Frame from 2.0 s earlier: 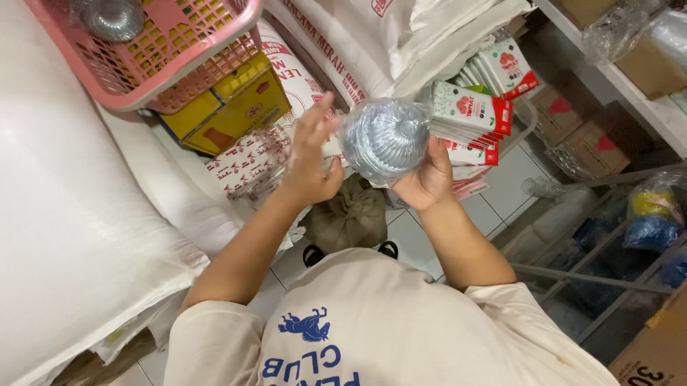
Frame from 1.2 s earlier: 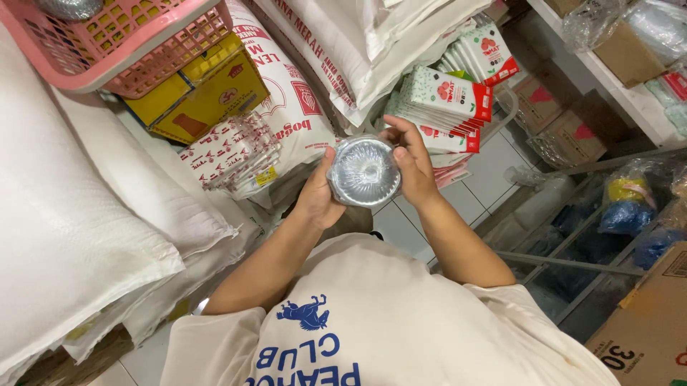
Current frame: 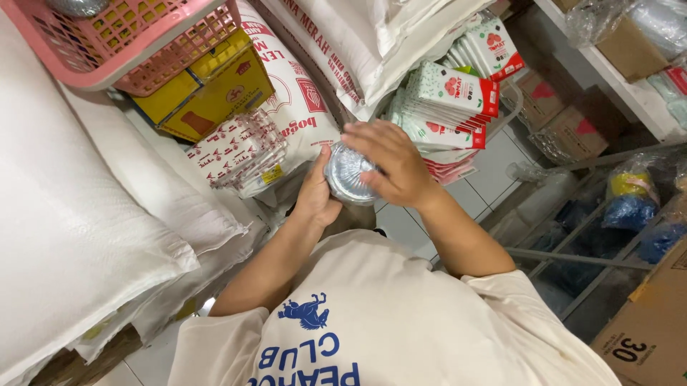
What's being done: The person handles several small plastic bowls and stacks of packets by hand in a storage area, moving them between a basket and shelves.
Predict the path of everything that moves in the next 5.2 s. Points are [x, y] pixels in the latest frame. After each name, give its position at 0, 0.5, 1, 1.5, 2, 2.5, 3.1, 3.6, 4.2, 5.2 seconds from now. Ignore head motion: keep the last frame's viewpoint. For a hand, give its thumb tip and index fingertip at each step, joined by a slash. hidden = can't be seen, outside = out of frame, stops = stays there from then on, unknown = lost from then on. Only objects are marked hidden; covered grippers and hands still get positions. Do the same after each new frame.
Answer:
plastic-wrapped stack of silver fluted bowls: [352, 173] [350, 171] [373, 200] [423, 195] [493, 177] [539, 152] [586, 127] [622, 83] [603, 58] outside
left hand: [324, 145]/[348, 145] [321, 148]/[342, 147] [347, 168]/[364, 175] [403, 168]/[420, 174] [473, 147]/[492, 154] [525, 122]/[539, 129] [575, 96]/[585, 107] [611, 53]/[625, 61] [591, 36]/[602, 44] outside
right hand: [358, 174]/[346, 137] [362, 161]/[356, 130] [401, 176]/[386, 171] [461, 182]/[450, 173] [524, 158]/[512, 149] [565, 134]/[554, 127] [621, 109]/[608, 102] [653, 63]/[644, 57] [622, 44]/[614, 42] outside

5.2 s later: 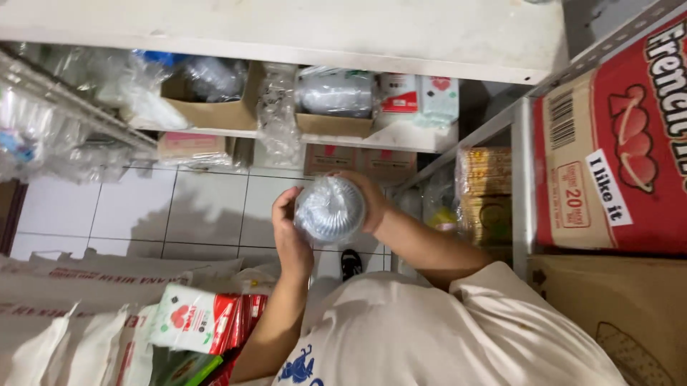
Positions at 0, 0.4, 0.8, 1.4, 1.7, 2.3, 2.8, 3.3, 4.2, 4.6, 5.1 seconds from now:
plastic-wrapped stack of silver fluted bowls: [330, 210] [393, 94] [432, 16] outside outside outside outside outside hidden hidden hidden
left hand: [282, 221]/[292, 189] [405, 130]/[376, 56] [432, 38]/outside outside outside outside outside [470, 27]/outside [246, 176]/[248, 170] [198, 274]/[200, 264] outside
right hand: [339, 173]/[326, 177] [407, 68]/[389, 70] [466, 5]/outside outside outside outside outside outside [273, 156]/[257, 154] [216, 241]/[205, 247] [163, 373]/[151, 381]

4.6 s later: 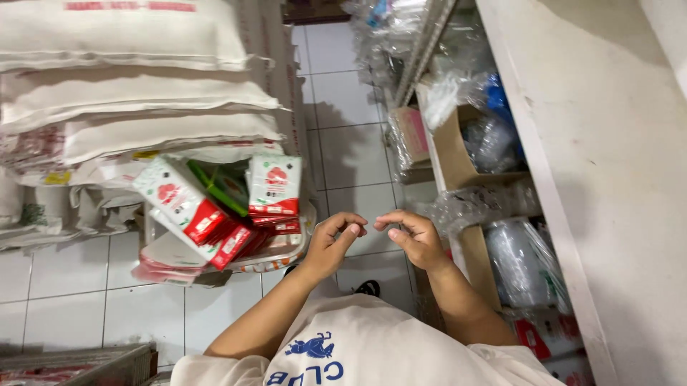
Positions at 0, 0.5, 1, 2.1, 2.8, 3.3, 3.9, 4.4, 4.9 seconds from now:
left hand: [356, 228]/[363, 224] [209, 218]/[220, 216] [138, 201]/[151, 199] [65, 172]/[78, 171] [27, 178]/[43, 180] [27, 166]/[43, 169] outside outside outside
right hand: [392, 232]/[381, 222] [257, 221]/[248, 212] [194, 192]/[186, 189] [112, 177]/[106, 172] [75, 180]/[68, 175] [76, 161]/[70, 158] outside outside unknown

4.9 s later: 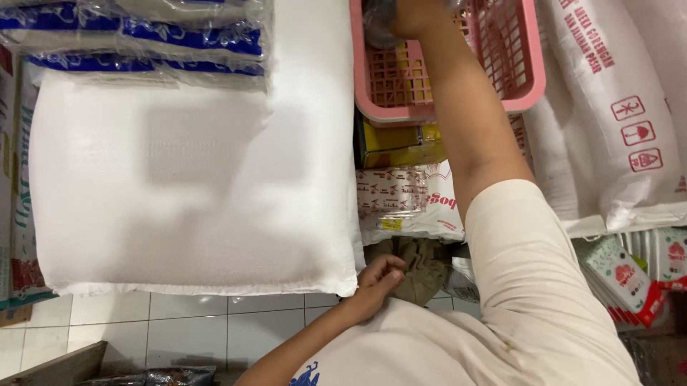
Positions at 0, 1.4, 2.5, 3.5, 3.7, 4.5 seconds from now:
plastic-wrapped stack of silver fluted bowls: hidden [467, 235] [595, 359] [551, 356] [564, 353] [661, 346]
left hand: [398, 275]/[403, 266] [434, 244]/[449, 219] [604, 343]/[604, 333] [553, 339]/[547, 330] [564, 330]/[559, 324] [653, 334]/[645, 326]

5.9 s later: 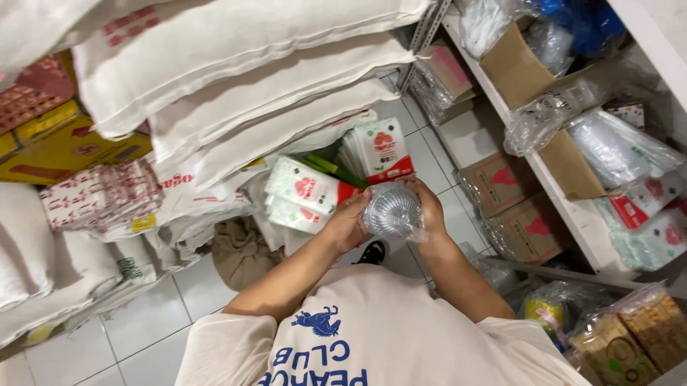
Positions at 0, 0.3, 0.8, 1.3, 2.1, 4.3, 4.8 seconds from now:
plastic-wrapped stack of silver fluted bowls: [393, 211] [423, 204] [436, 177] [447, 161] [614, 159] outside outside
left hand: [366, 189]/[387, 193] [399, 180]/[419, 184] [407, 153]/[431, 158] [419, 138]/[439, 146] [589, 141]/[581, 130] outside outside
right hand: [411, 183]/[400, 180] [444, 178]/[431, 174] [441, 202]/[447, 172] [452, 189]/[458, 152] [632, 148]/[603, 141] outside unknown

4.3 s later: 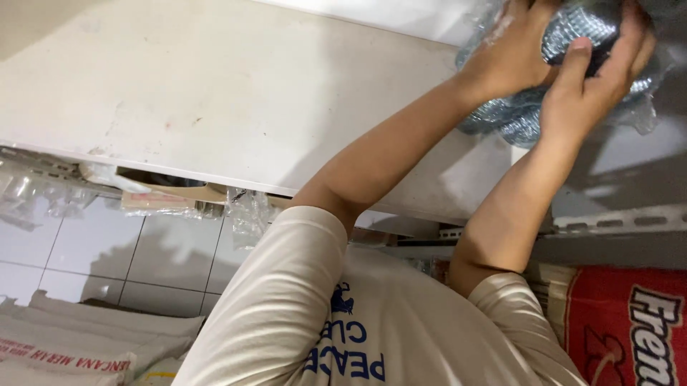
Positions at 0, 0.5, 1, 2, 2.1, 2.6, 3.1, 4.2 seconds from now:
plastic-wrapped stack of silver fluted bowls: [574, 38] [495, 110] hidden hidden hidden hidden hidden hidden
left hand: [573, 62]/outside [464, 147]/[432, 44] [277, 288]/[223, 234] outside outside outside outside outside

